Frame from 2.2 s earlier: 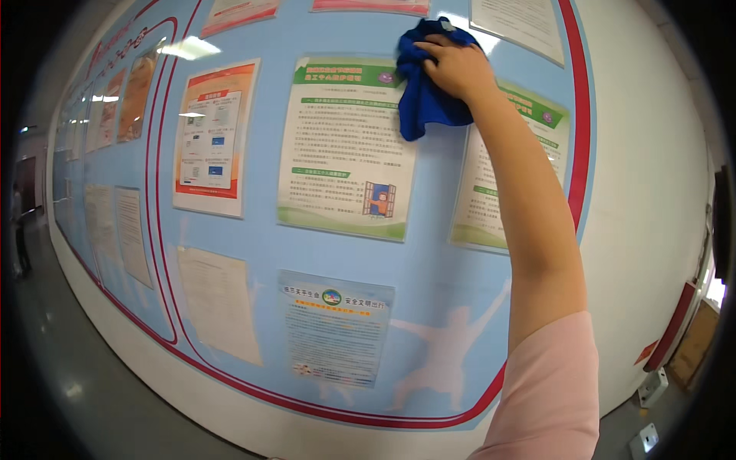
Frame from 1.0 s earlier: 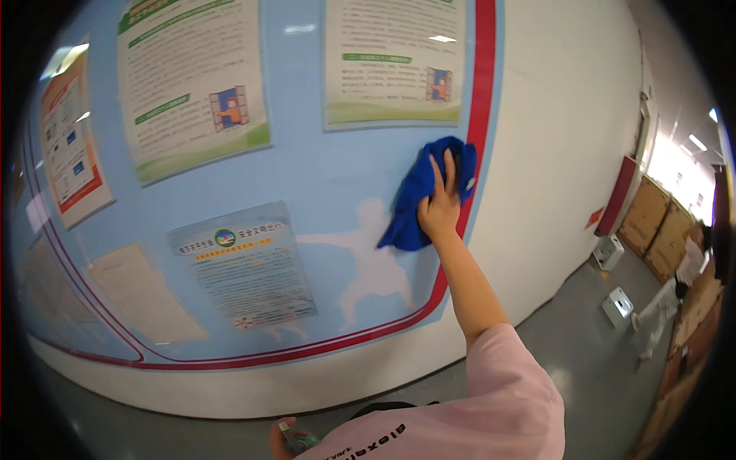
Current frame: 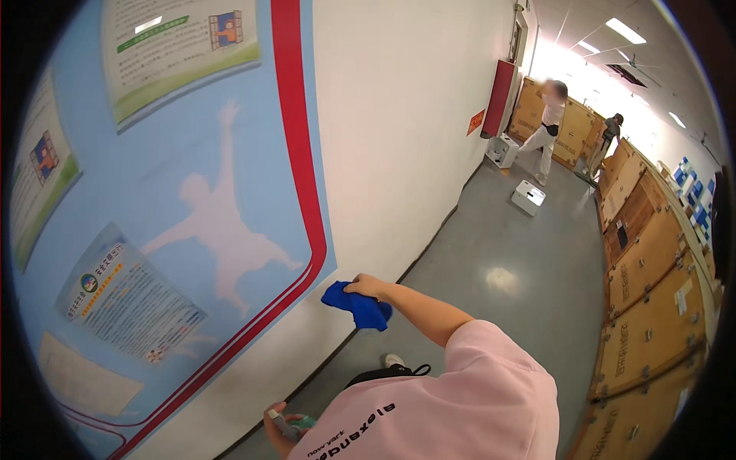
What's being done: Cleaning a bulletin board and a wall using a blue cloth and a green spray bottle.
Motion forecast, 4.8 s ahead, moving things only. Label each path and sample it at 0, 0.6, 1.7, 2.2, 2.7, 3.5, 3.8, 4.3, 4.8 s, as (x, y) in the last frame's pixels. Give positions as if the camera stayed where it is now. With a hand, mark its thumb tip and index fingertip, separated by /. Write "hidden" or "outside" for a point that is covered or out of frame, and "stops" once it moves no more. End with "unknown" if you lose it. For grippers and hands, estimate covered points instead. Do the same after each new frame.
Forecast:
blue cloth: (358, 305) (383, 298) (374, 106) (337, 7) (332, 188) (396, 37) (368, 152) (373, 140) (409, 69)
green spray bottle: (292, 427) (361, 335) (381, 280) (357, 299) (354, 300) (375, 298) (381, 286) (389, 264) (389, 250)
left hand: (306, 422)/(280, 408) (386, 342)/(360, 320) (400, 278)/(365, 265) (370, 289)/(331, 287) (371, 295)/(333, 290) (391, 295)/(347, 291) (398, 282)/(355, 279) (404, 261)/(366, 253) (398, 250)/(369, 239)
right hand: (342, 291)/(350, 286) (380, 301)/(358, 293) (370, 119)/(378, 114) outside (332, 203)/(325, 202) (395, 24)/(397, 14) (368, 161)/(371, 162) (378, 148)/(378, 149) (410, 71)/(407, 67)

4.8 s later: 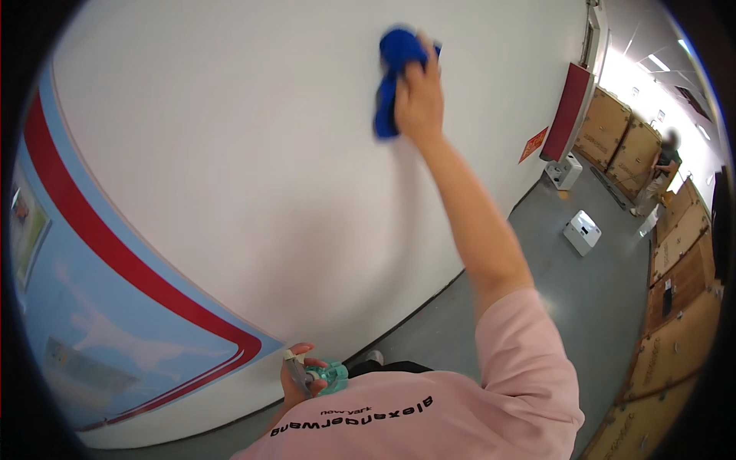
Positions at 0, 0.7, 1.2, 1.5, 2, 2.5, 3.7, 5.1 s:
blue cloth: (401, 75) (374, 223) (464, 24) (420, 158) (386, 221) (422, 10) (432, 24) (479, 56)
green spray bottle: (319, 376) (370, 306) (383, 292) (376, 297) (383, 297) (388, 301) (381, 300) (381, 301)
left hand: (325, 385)/(304, 349) (378, 322)/(371, 285) (392, 314)/(388, 272) (393, 312)/(377, 276) (402, 308)/(374, 276) (406, 304)/(369, 288) (404, 304)/(373, 283) (399, 307)/(369, 282)
right hand: (403, 78)/(400, 71) (370, 233)/(375, 231) outside (405, 183)/(422, 178) (390, 237)/(375, 226) outside (435, 4)/outside (475, 53)/(482, 49)

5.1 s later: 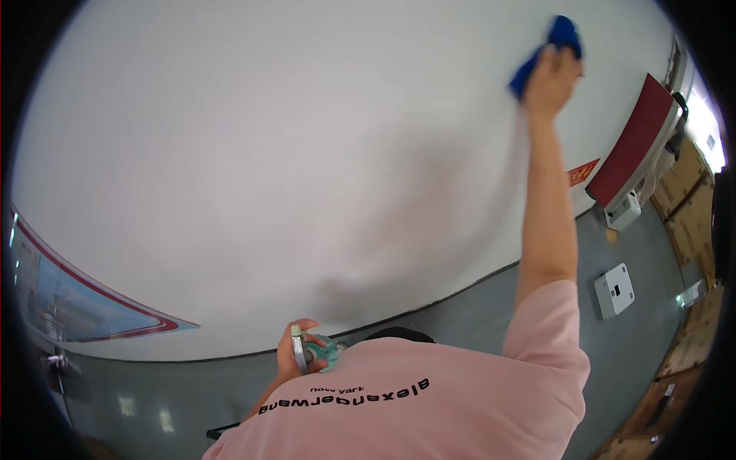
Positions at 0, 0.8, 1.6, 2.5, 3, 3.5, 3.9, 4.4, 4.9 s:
blue cloth: (549, 55) (515, 145) (441, 244) (383, 268) (452, 185) outside (620, 7) (537, 177) (583, 4)
green spray bottle: (315, 351) (321, 357) (309, 384) outside outside (434, 429) (488, 377) (522, 342) (519, 330)
left hand: (333, 363)/(311, 326) (338, 368)/(320, 332) (321, 382)/(302, 360) outside/(349, 452) (389, 459)/(374, 449) (445, 421)/(427, 409) (509, 374)/(483, 357) (536, 341)/(520, 324) (532, 333)/(521, 310)
right hand: (543, 49)/(556, 46) (506, 143)/(519, 132) (432, 242)/(450, 235) (387, 261)/(396, 263) (450, 199)/(449, 196) outside (611, 0)/outside (538, 191)/(528, 186) (584, 19)/(580, 16)

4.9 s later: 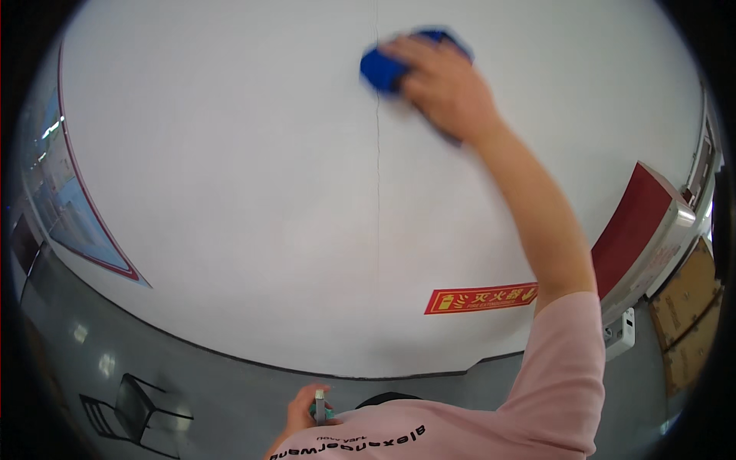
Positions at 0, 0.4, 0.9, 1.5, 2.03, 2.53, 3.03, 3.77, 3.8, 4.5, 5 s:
blue cloth: (411, 69) outside (449, 20) (627, 139) (586, 85) (497, 138) (609, 216) (414, 258) (413, 257) (551, 269) (402, 283)
green spray bottle: (320, 408) (292, 410) (295, 405) (311, 406) (307, 407) (311, 402) (320, 413) (326, 422) (325, 422) (337, 424) (342, 422)
left hand: (338, 422)/(328, 392) (310, 419)/(292, 391) (295, 393)/(296, 383) (312, 396)/(312, 385) (309, 396)/(313, 386) (324, 414)/(318, 386) (335, 422)/(326, 397) (341, 434)/(335, 407) (340, 434)/(332, 408) (354, 439)/(344, 408) (358, 434)/(351, 406)
right hand: (408, 89)/(410, 86) outside outside (629, 123)/(637, 130) (568, 94)/(574, 92) (488, 169)/(500, 172) (610, 209)/(613, 213) (409, 271)/(409, 272) (408, 273)/(406, 274) (560, 262)/(559, 262) (385, 297)/(387, 298)

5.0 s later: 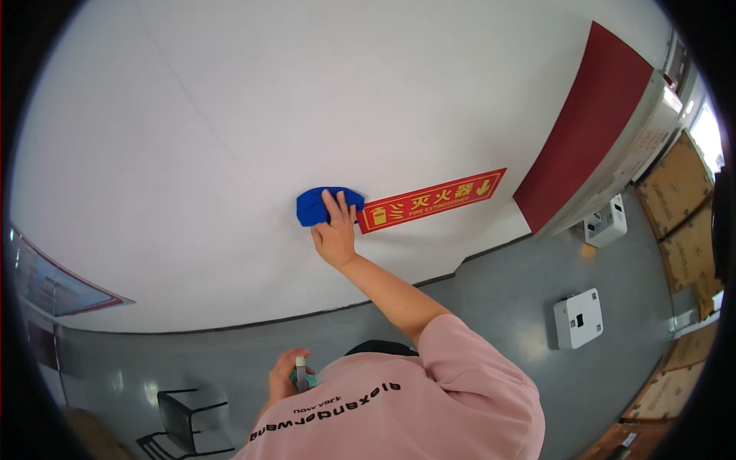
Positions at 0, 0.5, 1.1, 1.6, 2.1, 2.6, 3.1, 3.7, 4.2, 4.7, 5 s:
blue cloth: (328, 206) (352, 78) (397, 31) (391, 195) (516, 154) (549, 77) hidden hidden outside hidden hidden
green spray bottle: (302, 375) (302, 386) (316, 438) outside (381, 451) (406, 383) (407, 363) (378, 396) (367, 415) (374, 403) (376, 395)
left hand: (323, 384)/(307, 356) (322, 394)/(304, 367) (339, 439)/(308, 420) outside (397, 457)/(372, 438) (426, 378)/(403, 363) (405, 361)/(398, 346) (389, 398)/(369, 388) (385, 415)/(363, 408) (383, 401)/(359, 390) (374, 391)/(362, 379)
right hand: (313, 226)/(315, 227) (347, 95)/(354, 100) (382, 34)/(383, 16) (395, 215)/(393, 213) (514, 158)/(511, 155) (548, 74)/(553, 60) unknown

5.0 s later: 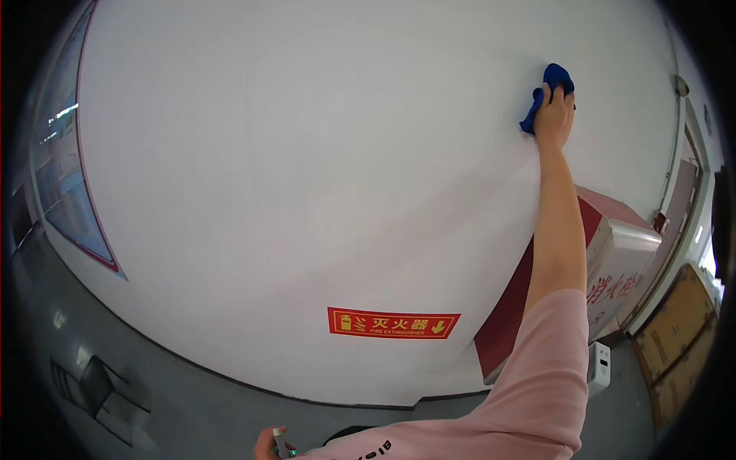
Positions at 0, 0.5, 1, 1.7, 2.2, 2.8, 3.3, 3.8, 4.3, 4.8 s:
blue cloth: (550, 94) (547, 155) (492, 295) (445, 353) (327, 346) (459, 359) (342, 358) (433, 377) (348, 384) (419, 370)
green spray bottle: (283, 445) (283, 452) (290, 452) outside outside outside outside outside outside outside
left hand: (283, 441)/(278, 428) (289, 448)/(280, 433) outside/(294, 437) outside/(298, 445) outside outside/(298, 458) outside outside/(315, 459) outside/(331, 454) outside/(334, 448)
right hand: (543, 84)/(555, 82) (543, 147)/(556, 145) (484, 293)/(496, 287) (453, 348)/(448, 350) (334, 339)/(329, 340) (459, 349)/(457, 348) (351, 352)/(345, 349) (439, 367)/(437, 365) (355, 375)/(352, 376) (416, 385)/(411, 384)

